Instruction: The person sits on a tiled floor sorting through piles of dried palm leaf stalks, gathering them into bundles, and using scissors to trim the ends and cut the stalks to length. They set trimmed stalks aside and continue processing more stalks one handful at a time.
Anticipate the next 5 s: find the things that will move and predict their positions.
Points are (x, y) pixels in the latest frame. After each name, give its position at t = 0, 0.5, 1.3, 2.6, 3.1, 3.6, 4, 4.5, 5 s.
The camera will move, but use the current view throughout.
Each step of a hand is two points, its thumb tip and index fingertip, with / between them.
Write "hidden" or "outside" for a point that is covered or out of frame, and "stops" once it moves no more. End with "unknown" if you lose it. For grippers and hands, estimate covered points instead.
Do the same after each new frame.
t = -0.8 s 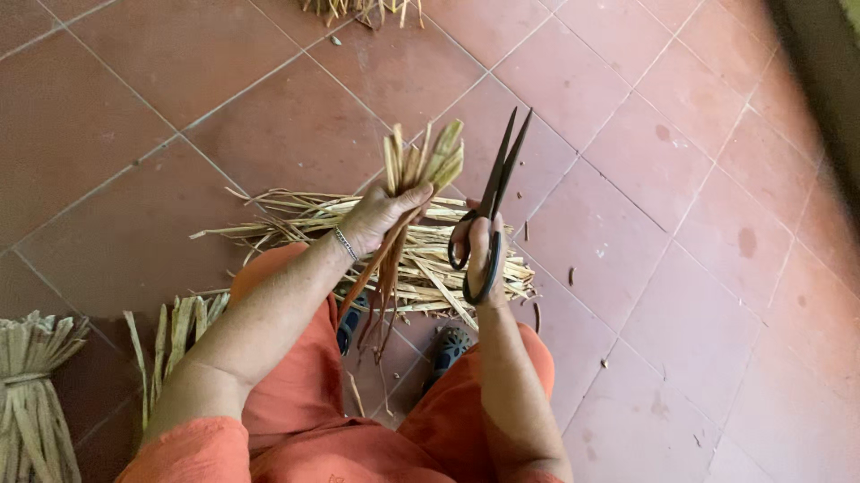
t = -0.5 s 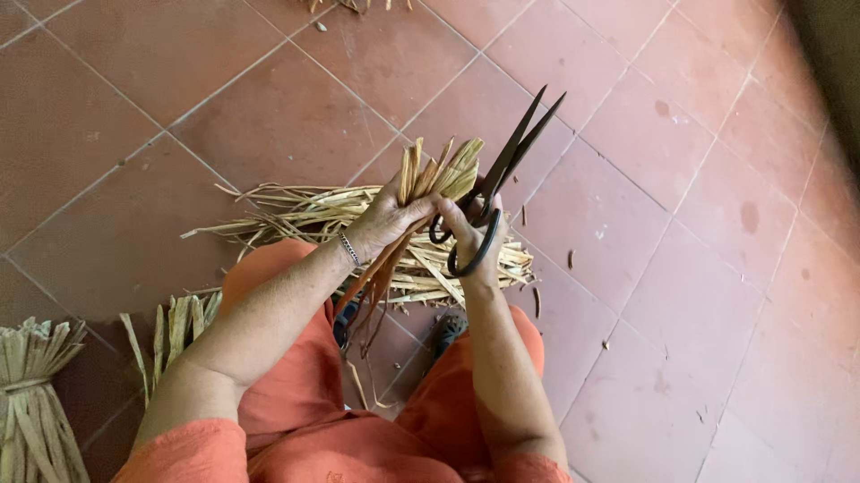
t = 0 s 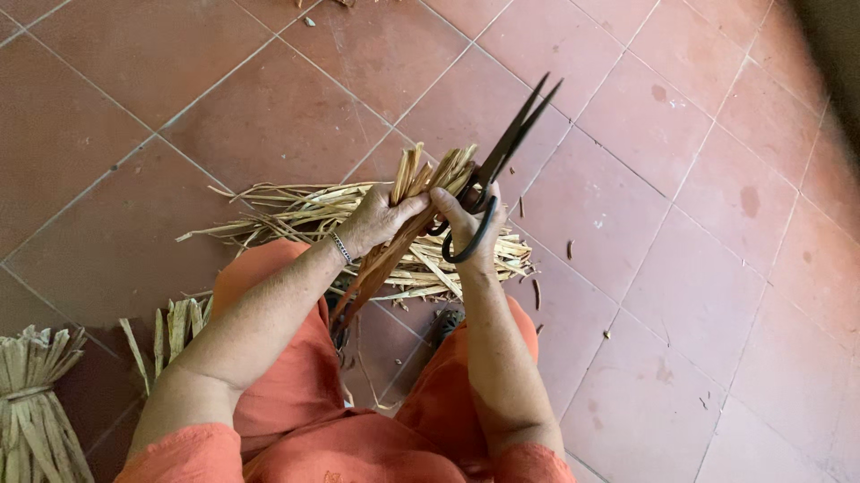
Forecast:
large black scissors: (482, 180) (474, 181) (460, 180) (468, 177) (478, 173) (505, 184) (452, 186) (437, 191) (463, 185)
handful of dried palm stalks: (406, 231) (404, 229) (400, 231) (398, 239) (389, 233) (393, 231) (380, 200) (378, 200) (382, 214)
left hand: (426, 198)/(434, 203) (419, 180)/(427, 179) (417, 173)/(415, 175) (438, 198)/(425, 141) (440, 206)/(430, 207) (437, 211)/(429, 208) (398, 155)/(402, 156) (397, 153)/(399, 159) (414, 178)/(408, 149)
right hand: (438, 190)/(461, 170) (433, 192)/(452, 179) (422, 193)/(439, 178) (440, 185)/(449, 173) (453, 184)/(461, 164) (462, 185)/(489, 165) (461, 186)/(439, 180) (438, 199)/(428, 188) (440, 193)/(447, 183)

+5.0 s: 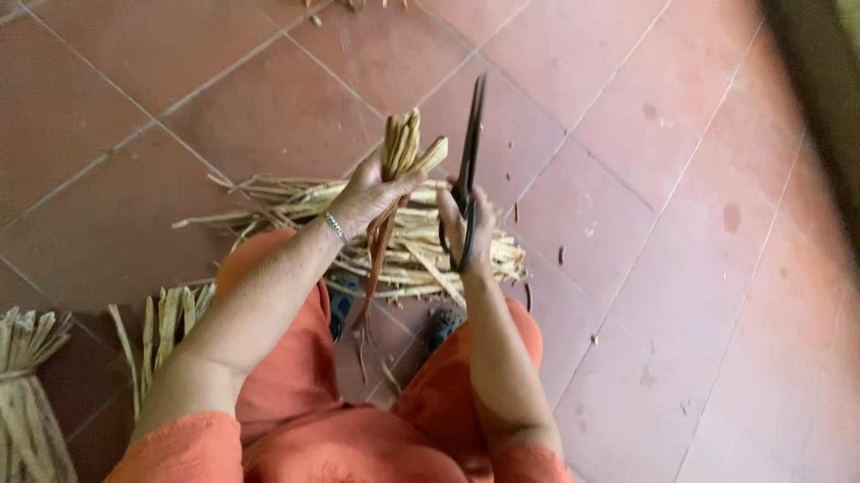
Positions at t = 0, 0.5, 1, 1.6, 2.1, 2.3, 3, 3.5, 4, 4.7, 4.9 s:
large black scissors: (466, 185) (474, 190) (481, 195) (481, 191) (592, 220) (551, 218) (463, 298) (456, 293) (458, 260) (458, 226) (460, 228)
handful of dried palm stalks: (387, 209) (405, 234) (410, 237) (418, 251) (447, 177) (415, 168) (358, 182) (351, 180) (364, 176) (397, 211) (396, 208)
left hand: (421, 175)/(415, 147) (432, 195)/(442, 174) (434, 204)/(440, 213) (449, 240)/(454, 223) (456, 215)/(464, 214) (395, 129)/(416, 143) (323, 76)/(334, 89) (351, 93)/(363, 101) (392, 149)/(391, 129) (434, 195)/(436, 177) (432, 190)/(430, 184)
right hand: (444, 191)/(450, 183) (444, 201)/(462, 177) (450, 202)/(472, 178) (455, 202)/(476, 181) (567, 197)/(575, 197) (511, 221)/(532, 205) (436, 323)/(449, 295) (445, 315)/(455, 280) (445, 278)/(463, 251) (443, 253)/(467, 225) (451, 245)/(460, 224)

